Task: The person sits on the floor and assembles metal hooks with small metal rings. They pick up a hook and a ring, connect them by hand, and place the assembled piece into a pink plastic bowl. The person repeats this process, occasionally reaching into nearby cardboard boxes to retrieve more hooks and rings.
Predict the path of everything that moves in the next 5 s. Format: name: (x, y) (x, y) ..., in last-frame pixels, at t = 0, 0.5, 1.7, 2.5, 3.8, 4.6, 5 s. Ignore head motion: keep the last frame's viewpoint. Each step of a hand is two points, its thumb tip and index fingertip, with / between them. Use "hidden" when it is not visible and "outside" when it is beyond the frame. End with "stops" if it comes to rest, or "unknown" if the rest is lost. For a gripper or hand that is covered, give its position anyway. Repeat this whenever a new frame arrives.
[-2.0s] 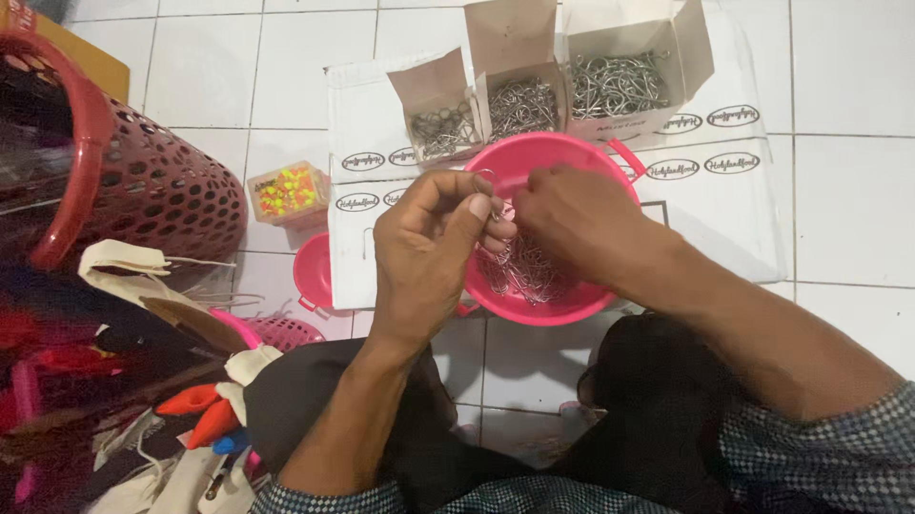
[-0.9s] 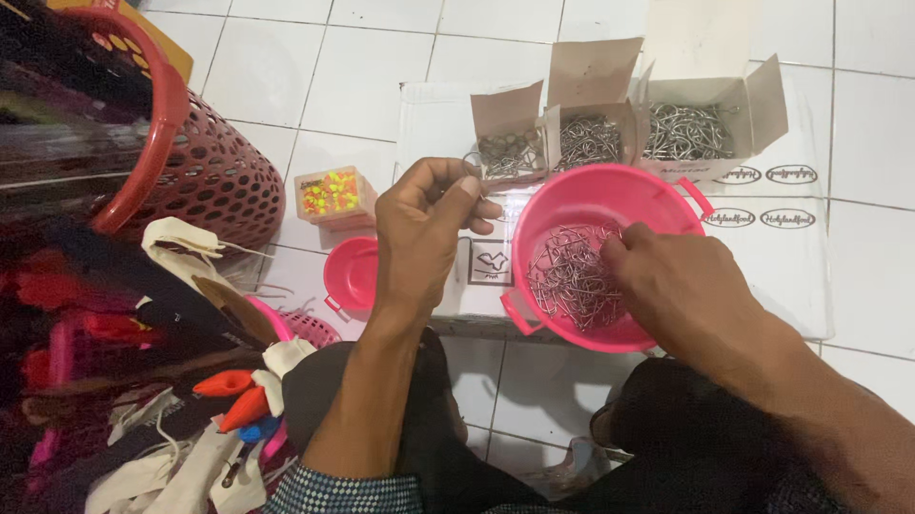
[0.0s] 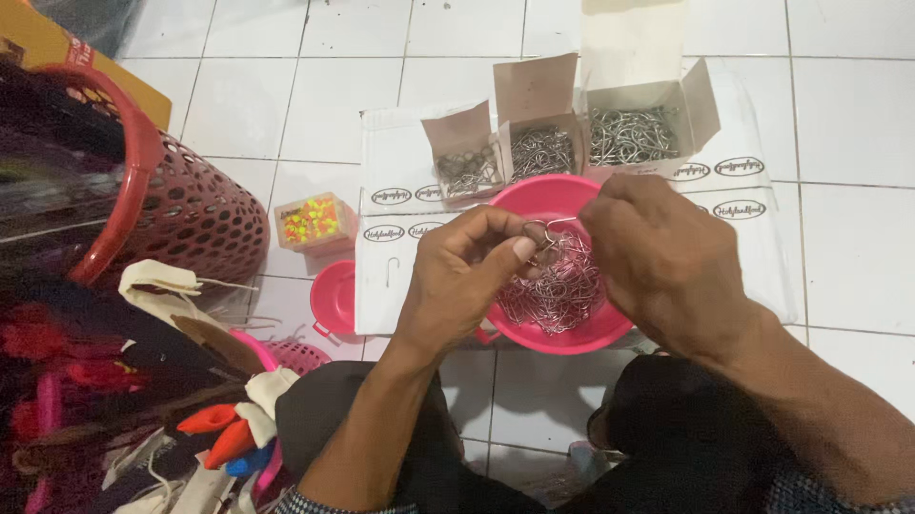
large silver fishing hook: (545, 241) (549, 230) (531, 207) (531, 202) (504, 200) (451, 183) (424, 174)
small silver fishing hook: (562, 221) (567, 218) (553, 229) (551, 217) (530, 222) hidden hidden
left hand: (528, 242)/(535, 240) (534, 242)/(543, 241) (528, 227)/(530, 221) (530, 227)/(532, 221) (505, 217)/(507, 217) (493, 215)/(499, 211) (426, 196)/(431, 195)
right hand: (607, 217)/(588, 218) (586, 228)/(588, 228) (568, 247)/(564, 233) (564, 226)/(566, 227) (543, 225)/(529, 225) (547, 190)/(541, 201) (507, 147)/(505, 159)

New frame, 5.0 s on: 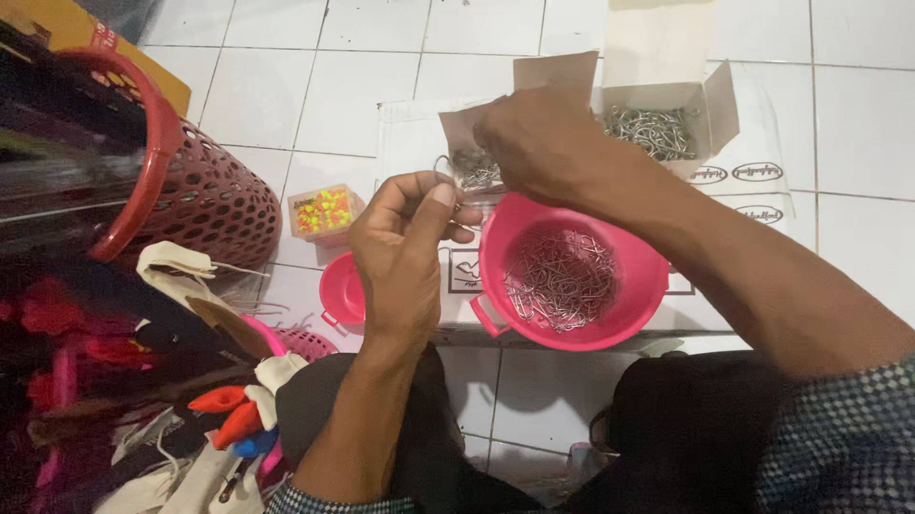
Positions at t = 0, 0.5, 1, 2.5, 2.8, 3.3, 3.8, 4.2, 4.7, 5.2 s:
left hand: (444, 188)/(449, 188) (497, 230)/(507, 231) (496, 248)/(506, 243) (467, 196)/(476, 194) (472, 194)/(478, 199) (467, 194)/(473, 195) (471, 198)/(480, 192) (485, 202)/(497, 197) (549, 246)/(558, 241) (565, 251)/(573, 253)
right hand: (525, 143)/(522, 156) (586, 201)/(569, 193) (684, 147)/(667, 140) (566, 167)/(567, 167) (524, 177)/(532, 157) (547, 157)/(552, 160) (576, 279)/(561, 274) (593, 274)/(578, 268) (606, 256)/(620, 278) (613, 250)/(600, 248)

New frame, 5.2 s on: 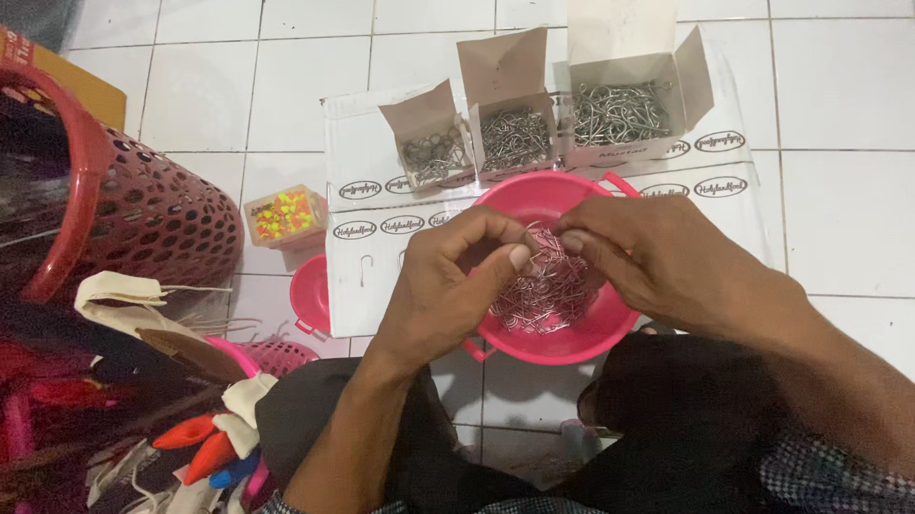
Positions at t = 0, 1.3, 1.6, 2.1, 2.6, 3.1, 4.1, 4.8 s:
large silver fishing hook: hidden (523, 212) (538, 224) (539, 216) (514, 213) (459, 194) (463, 208) (507, 223)
silver fishing hook: (553, 238) (545, 242) (551, 236) (551, 219) (543, 214) hidden hidden hidden
left hand: (522, 251)/(530, 252) (516, 233)/(520, 226) (525, 242)/(530, 243) (530, 240)/(531, 244) (507, 233)/(512, 230) (454, 214)/(464, 212) (451, 224)/(461, 220) (500, 244)/(502, 244)
right hand: (572, 244)/(560, 242) (563, 261)/(553, 249) (564, 250)/(555, 241) (552, 234)/(551, 233) (553, 235)/(544, 235) (552, 109)/(544, 116) (538, 249)/(527, 244) (533, 270)/(548, 295)

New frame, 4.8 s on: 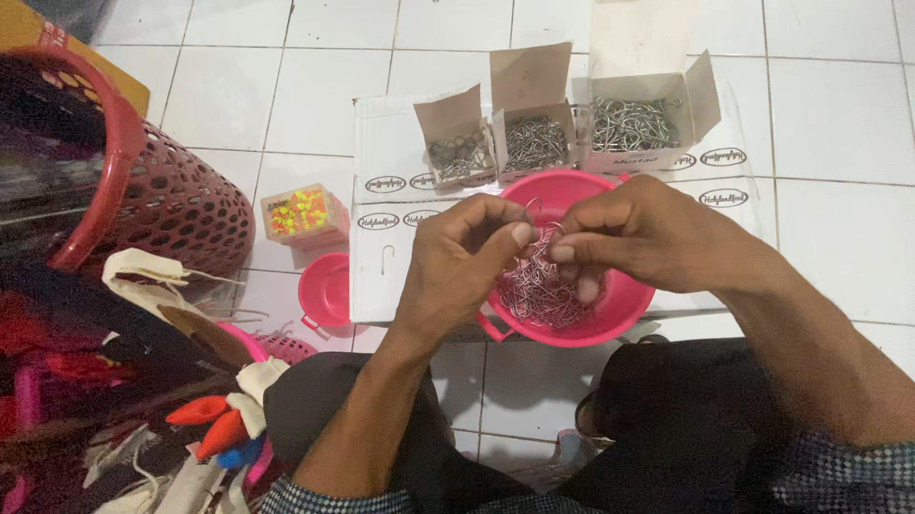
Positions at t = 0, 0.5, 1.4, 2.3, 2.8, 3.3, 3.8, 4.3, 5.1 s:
large silver fishing hook: (532, 210) (533, 208) (526, 203) (531, 198) (472, 179) (410, 158) hidden hidden (529, 214)
silver fishing hook: (553, 230) (540, 225) (536, 220) (542, 225) (540, 196) hidden hidden hidden hidden
left hand: (524, 228)/(526, 230) (527, 228)/(531, 228) (529, 224)/(527, 228) (533, 224)/(533, 219) (510, 214)/(516, 211) (418, 177)/(423, 178) (431, 191)/(436, 196) (456, 199)/(458, 202) (531, 233)/(531, 237)
right hand: (553, 254)/(566, 279) (544, 246)/(557, 244) (570, 245)/(557, 233) (553, 236)/(552, 232) (553, 222)/(551, 224) (537, 135)/(550, 138) (548, 120)/(539, 124) (538, 263)/(524, 248) (585, 219)/(573, 214)

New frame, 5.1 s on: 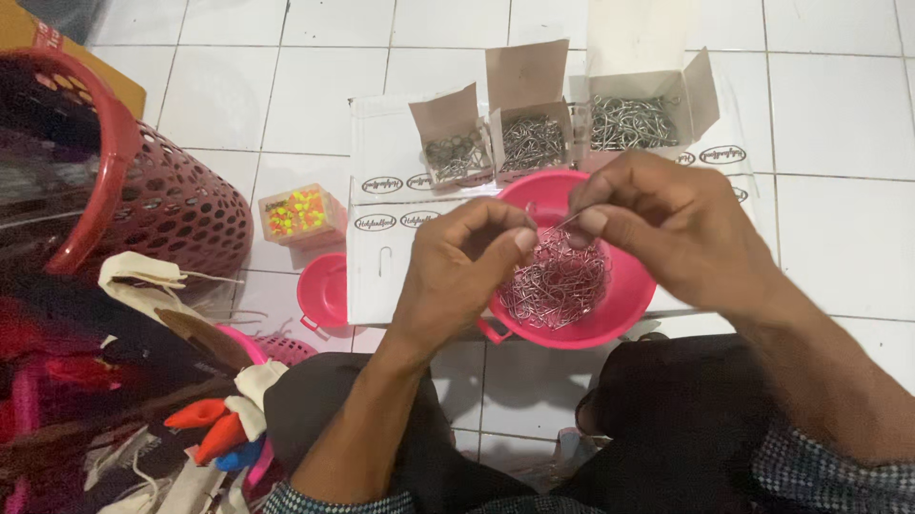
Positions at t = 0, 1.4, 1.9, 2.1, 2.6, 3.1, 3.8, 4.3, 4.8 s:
large silver fishing hook: (529, 216) hidden hidden hidden hidden hidden (526, 212) (531, 217) (465, 193)
small silver fishing hook: hidden hidden hidden hidden hidden hidden (543, 224) (546, 209) (538, 192)
left hand: (531, 235)/(530, 238) (425, 188)/(429, 192) (488, 212)/(490, 218) (491, 212)/(493, 216) (491, 209)/(493, 218) (491, 211)/(495, 217) (523, 230)/(522, 238) (530, 236)/(530, 242) (476, 202)/(483, 202)
right hand: (586, 221)/(574, 216) (524, 202)/(532, 221) (527, 271)/(523, 254) (546, 254)/(535, 248) (538, 251)/(537, 245) (541, 253)/(531, 248) (564, 229)/(551, 220) (558, 215)/(546, 205) (553, 178)/(544, 189)

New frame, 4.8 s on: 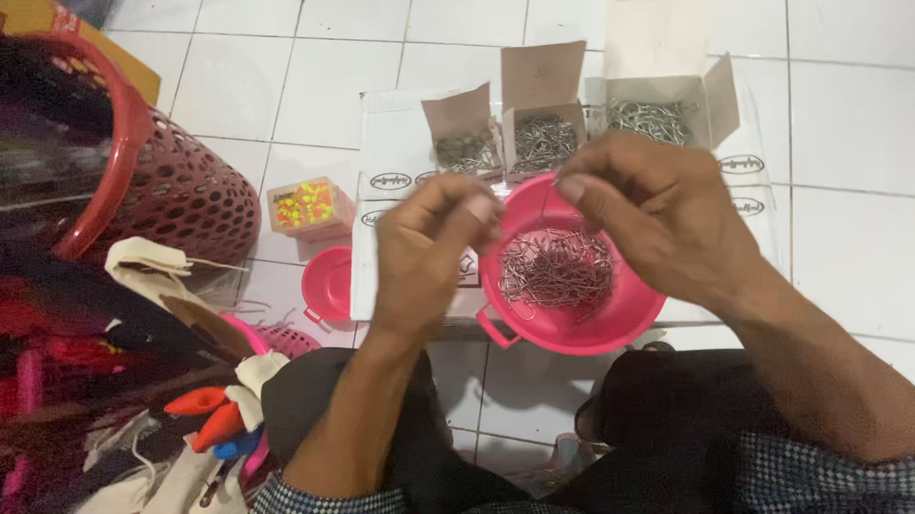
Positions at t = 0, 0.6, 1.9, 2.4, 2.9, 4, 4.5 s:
large silver fishing hook: (473, 195) (385, 158) hidden (530, 222) (537, 227) (519, 211) (509, 207)
silver fishing hook: hidden hidden hidden (560, 236) (567, 217) (542, 217) (532, 207)
left hand: (483, 204)/(491, 205) (389, 181)/(399, 183) (503, 227)/(508, 234) (524, 241)/(528, 243) (532, 245)/(537, 244) (515, 228)/(519, 225) (506, 227)/(512, 222)
right hand: (564, 184)/(554, 195) (470, 142)/(468, 150) (565, 250)/(553, 250) (574, 239)/(560, 231) (590, 206)/(581, 191) (567, 237)/(565, 216) (566, 226)/(561, 207)

